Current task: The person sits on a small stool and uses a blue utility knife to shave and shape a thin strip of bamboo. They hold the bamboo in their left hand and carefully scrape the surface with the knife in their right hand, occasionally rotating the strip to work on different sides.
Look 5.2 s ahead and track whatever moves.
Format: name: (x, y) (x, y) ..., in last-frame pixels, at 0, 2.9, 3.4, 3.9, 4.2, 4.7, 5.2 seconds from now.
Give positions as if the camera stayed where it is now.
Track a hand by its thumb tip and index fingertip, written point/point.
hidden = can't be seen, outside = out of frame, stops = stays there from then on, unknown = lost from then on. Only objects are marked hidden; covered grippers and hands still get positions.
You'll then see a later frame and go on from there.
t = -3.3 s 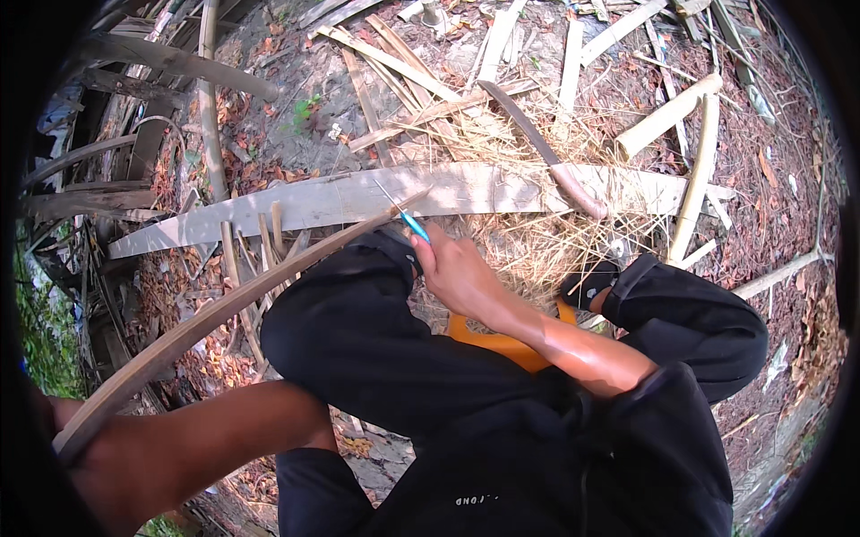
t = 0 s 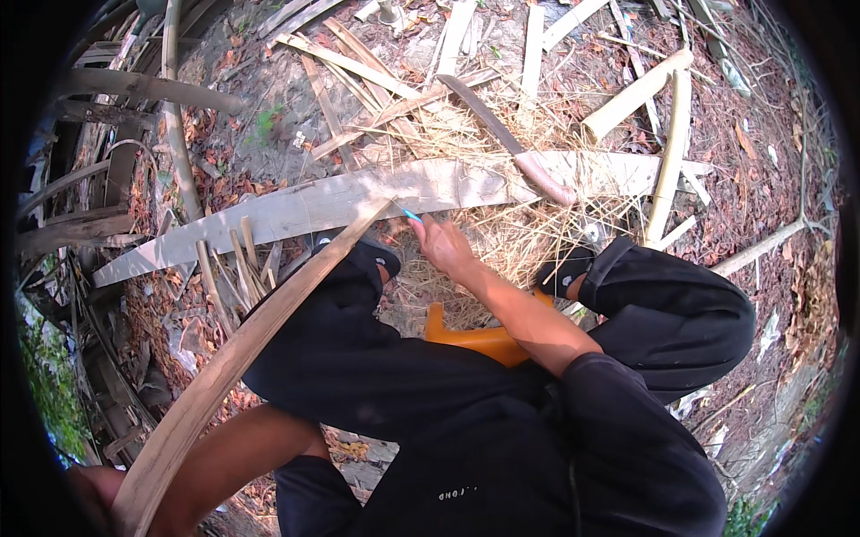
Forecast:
long thin bamboo strip: hidden hidden hidden (159, 318) (106, 347) hidden hidden
blue utility knife: (410, 215) (416, 212) (414, 208) (418, 206) (419, 176) (406, 247) (379, 231)
right hand: (414, 225)/(429, 226) (416, 219)/(439, 232) (414, 213)/(422, 232) (416, 207)/(437, 220) (412, 183)/(428, 192) (404, 271)/(416, 264) (402, 280)/(420, 276)

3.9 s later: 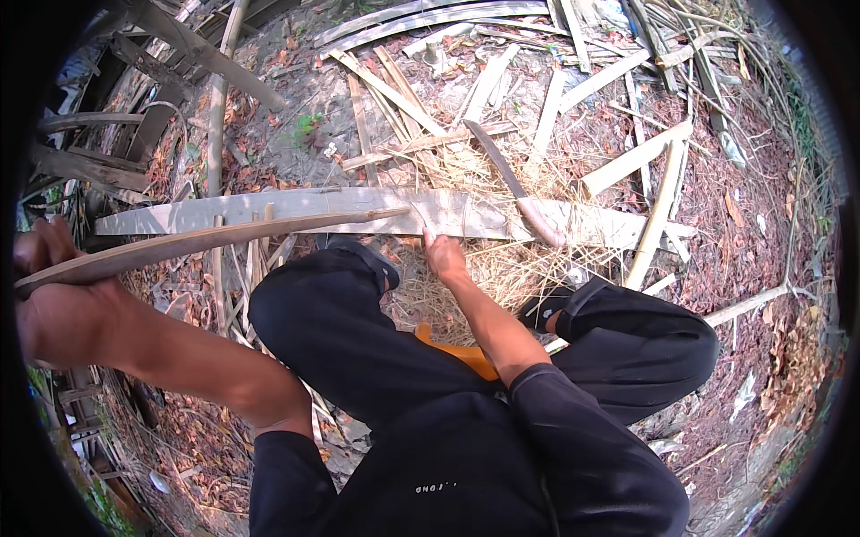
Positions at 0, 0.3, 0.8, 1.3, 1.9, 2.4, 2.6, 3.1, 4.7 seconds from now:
long thin bamboo strip: (208, 239) (194, 213) (182, 214) (149, 226) (144, 178) (190, 179) (182, 185) (219, 227) (103, 262)
blue utility knife: (426, 231) (435, 202) (423, 245) (413, 220) (367, 200) (399, 242) (428, 240) (390, 222) (390, 239)
right hand: (425, 231)/(439, 247) (429, 205)/(439, 217) (418, 263)/(428, 261) (423, 258)/(434, 263) (375, 283)/(395, 270) (407, 271)/(419, 273) (436, 266)/(448, 268) (398, 252)/(409, 249) (394, 286)/(423, 281)

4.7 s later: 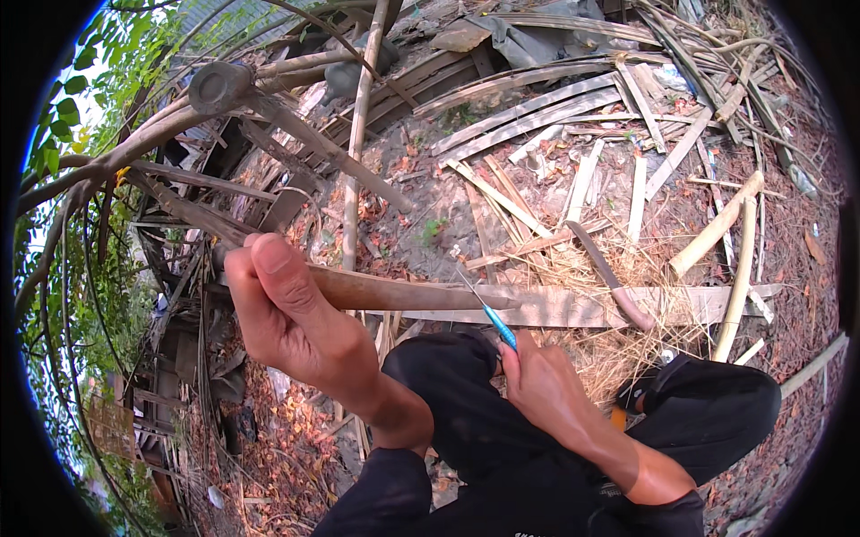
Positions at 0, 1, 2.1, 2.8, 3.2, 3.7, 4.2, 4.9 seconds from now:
long thin bamboo strip: (383, 293) (370, 328) (394, 378) (423, 392) (426, 422) (430, 426) (426, 404) (410, 400)
blue utility knife: (493, 317) (536, 336) (566, 280) (490, 377) (456, 461) (459, 441) (478, 390) (478, 383)
left hand: (261, 237)/(300, 257) (264, 265)/(299, 287) (282, 424)/(313, 412) (304, 454)/(333, 440) (273, 503)/(311, 483) (315, 504)/(344, 475) (274, 477)/(321, 468) (268, 460)/(315, 462)
right hand: (494, 347)/(514, 346) (527, 339)/(539, 344) (562, 321)/(569, 329) (503, 410)/(521, 398) (470, 487)/(489, 468) (474, 457)/(497, 449) (503, 407)/(521, 402) (494, 405)/(513, 403)

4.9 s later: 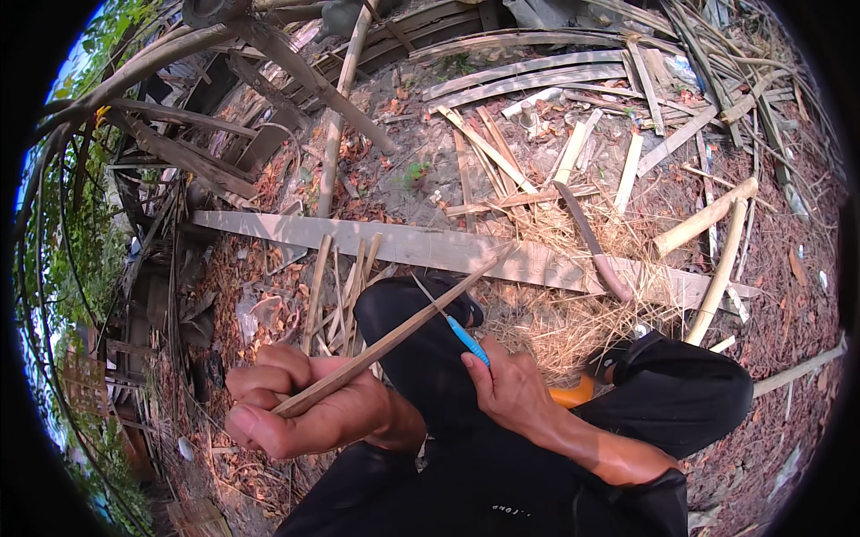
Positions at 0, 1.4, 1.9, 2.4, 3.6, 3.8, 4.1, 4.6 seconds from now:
long thin bamboo strip: (392, 338) (386, 305) (374, 334) (402, 305) (406, 284) (417, 283) (415, 269) (408, 290)
blue utility knife: (457, 329) (356, 342) (374, 385) (423, 335) (502, 280) (474, 296) (551, 296) (487, 300)
left hand: (225, 409)/(279, 411) (209, 388)/(270, 347) (220, 415)/(284, 340) (190, 379)/(264, 345) (168, 330)/(262, 318) (167, 328)/(266, 320) (164, 302)/(259, 300) (175, 355)/(261, 331)
right hand: (473, 354)/(492, 354) (375, 410)/(400, 406) (403, 437)/(437, 436) (452, 374)/(481, 382) (507, 312)/(520, 320) (478, 322)/(493, 320) (545, 306)/(552, 314) (502, 327)/(521, 336)

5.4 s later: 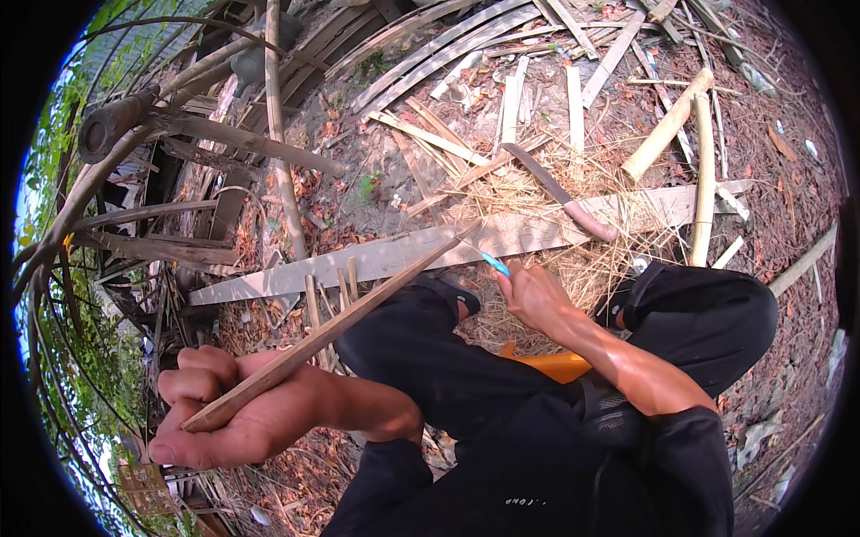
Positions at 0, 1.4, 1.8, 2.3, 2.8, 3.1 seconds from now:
long thin bamboo strip: (336, 326) (290, 365) (265, 378) (306, 380) (297, 373) (308, 342)
blue utility knife: (492, 262) (394, 318) (403, 321) (414, 368) (530, 287) (427, 288)
left hand: (146, 454)/(216, 417) (174, 460)/(230, 395) (166, 453)/(219, 390) (180, 462)/(235, 419) (165, 419)/(223, 403) (149, 403)/(205, 396)
right hand: (487, 278)/(505, 284) (419, 359)/(447, 356) (419, 361)/(460, 361) (428, 402)/(469, 397) (524, 313)/(544, 322) (449, 321)/(469, 321)

